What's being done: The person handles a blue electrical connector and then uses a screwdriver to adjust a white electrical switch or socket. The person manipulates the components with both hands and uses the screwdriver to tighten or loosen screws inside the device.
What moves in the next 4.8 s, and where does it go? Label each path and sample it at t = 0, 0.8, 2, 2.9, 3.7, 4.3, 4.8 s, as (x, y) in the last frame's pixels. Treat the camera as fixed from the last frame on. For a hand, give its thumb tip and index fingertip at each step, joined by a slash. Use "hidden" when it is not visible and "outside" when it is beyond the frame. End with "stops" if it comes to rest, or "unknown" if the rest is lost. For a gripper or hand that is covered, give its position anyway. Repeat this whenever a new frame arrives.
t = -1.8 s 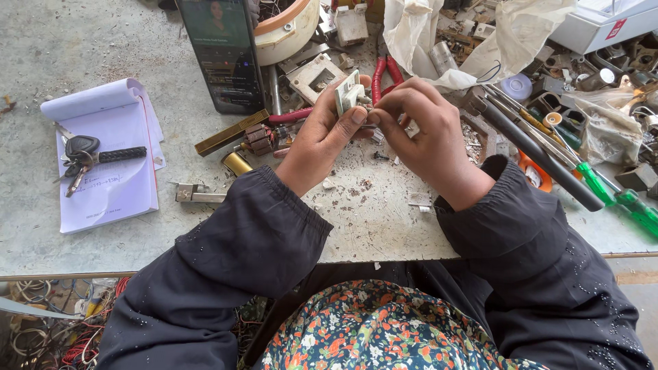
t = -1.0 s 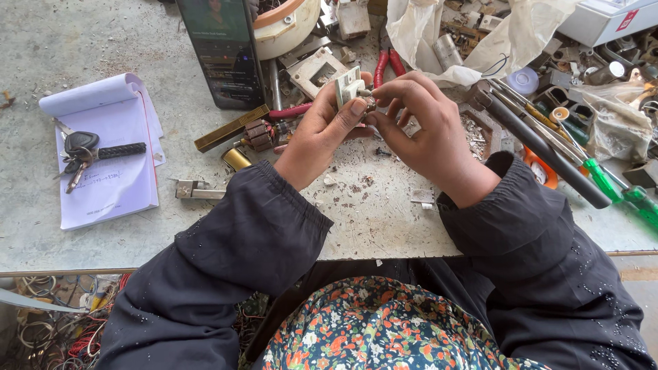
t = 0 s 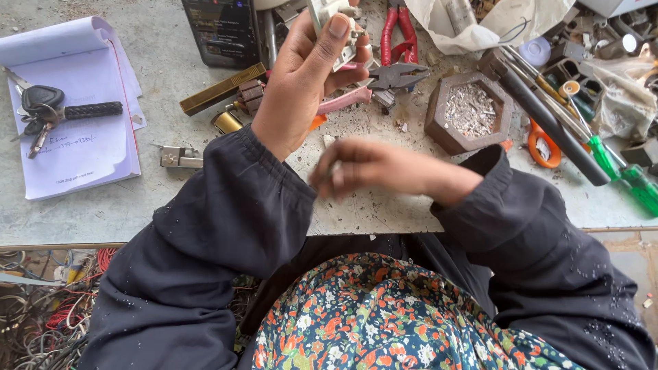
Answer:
white electrical switch: (337, 31) (349, 43) (382, 79) (381, 83) (377, 79) stops
left hand: (335, 27)/(353, 20) (339, 31)/(374, 29) (378, 74)/(398, 73) (382, 80)/(396, 85) (386, 81)/(388, 74) (382, 78)/(385, 79) (382, 77)/(386, 81)
right hand: (339, 177)/(324, 174) (356, 185)/(341, 176) (389, 111)/(397, 98) (396, 101)/(407, 94) (385, 114)/(394, 105) stops

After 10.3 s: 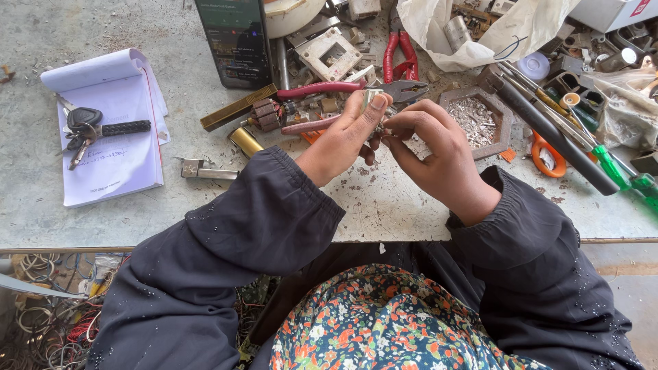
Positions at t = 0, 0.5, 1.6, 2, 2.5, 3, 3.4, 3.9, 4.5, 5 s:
white electrical switch: (374, 106) (374, 106) (372, 106) (373, 109) (369, 107) (372, 105) (373, 102) (375, 105) (359, 87) (322, 70)
left hand: (377, 101)/(390, 103) (381, 103)/(389, 104) (377, 99)/(381, 109) (377, 96)/(381, 115) (384, 103)/(383, 96) (378, 94)/(383, 104) (387, 105)/(377, 83) (384, 94)/(384, 115) (360, 81)/(365, 69) (299, 42)/(330, 36)
right hand: (387, 142)/(389, 125) (386, 146)/(389, 128) (385, 137)/(385, 127) (381, 136)/(382, 129) (384, 137)/(384, 123) (389, 134)/(393, 114) (387, 137)/(387, 124) (390, 141)/(389, 135) (407, 204)/(397, 192) (374, 160)/(372, 154)

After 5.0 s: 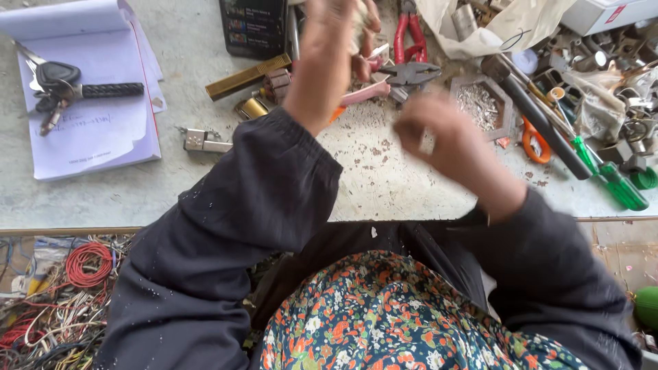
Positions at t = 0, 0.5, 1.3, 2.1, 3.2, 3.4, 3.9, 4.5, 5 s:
white electrical switch: (357, 29) (330, 8) (367, 31) (363, 43) (333, 5) (321, 6) (326, 10) stops
small green-handled screwdriver: (578, 141) (578, 141) (578, 141) (568, 127) (404, 42) (401, 79) (394, 84) (392, 83) (400, 69)
left hand: outside outside outside/(375, 11) (369, 8)/(382, 23) outside outside outside outside outside
right hand: (395, 131)/(394, 125) outside (380, 43)/(387, 20) (581, 145)/(585, 141) (411, 63)/(399, 44) (412, 89)/(392, 81) (410, 91)/(382, 93) (406, 90)/(379, 89) (407, 87)/(401, 55)

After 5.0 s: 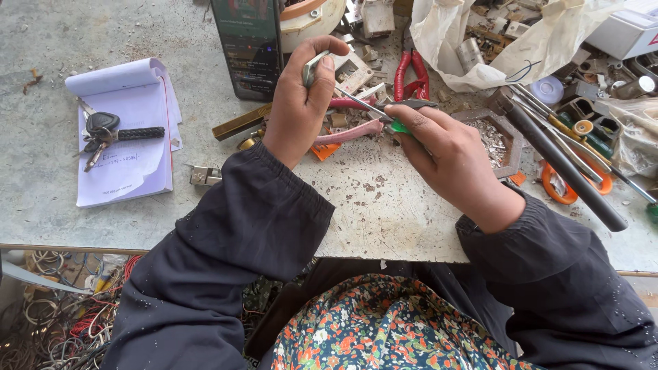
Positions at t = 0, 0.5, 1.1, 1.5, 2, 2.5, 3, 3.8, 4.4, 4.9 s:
white electrical switch: (318, 74) (322, 72) (322, 73) (324, 74) (327, 79) (334, 82) (343, 97) (382, 137) (340, 95) (327, 84)
small green-handled screwdriver: (391, 121) (390, 129) (395, 127) (396, 127) (398, 129) (400, 120) (418, 123) (412, 142) (397, 132) (388, 139)
left hand: (330, 61)/(344, 52) (330, 59)/(348, 52) (332, 60)/(348, 50) (334, 63)/(350, 51) (335, 64)/(353, 58) (349, 70)/(356, 68) (353, 80)/(376, 77) (377, 103)/(410, 114) (334, 63)/(361, 60) (335, 67)/(359, 51)
right hand: (401, 138)/(391, 108) (405, 132)/(375, 138) (393, 141)/(386, 121) (392, 141)/(387, 120) (397, 137)/(379, 129) (401, 136)/(397, 114) (396, 136)/(405, 120) (401, 144)/(405, 131) (393, 147)/(389, 117) (401, 140)/(378, 126)

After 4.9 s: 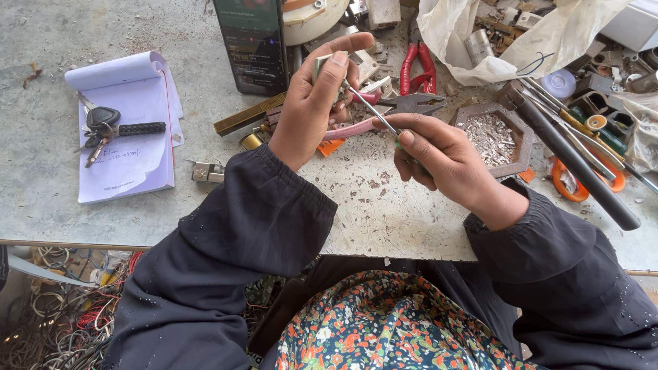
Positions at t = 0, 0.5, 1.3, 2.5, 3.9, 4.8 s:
white electrical switch: (332, 76) (334, 76) (344, 82) (388, 136) (361, 97) (355, 85)
small green-handled screwdriver: (397, 135) (398, 135) (398, 128) (427, 136) (415, 127) (404, 141)
left hand: (340, 58)/(365, 40) (346, 64)/(368, 40) (359, 73)/(370, 55) (391, 109)/(414, 93) (344, 61)/(390, 65) (347, 59)/(385, 48)
right hand: (408, 134)/(385, 120) (408, 136)/(383, 124) (401, 145)/(389, 112) (412, 137)/(416, 125) (401, 144)/(408, 118) (414, 132)/(382, 133)

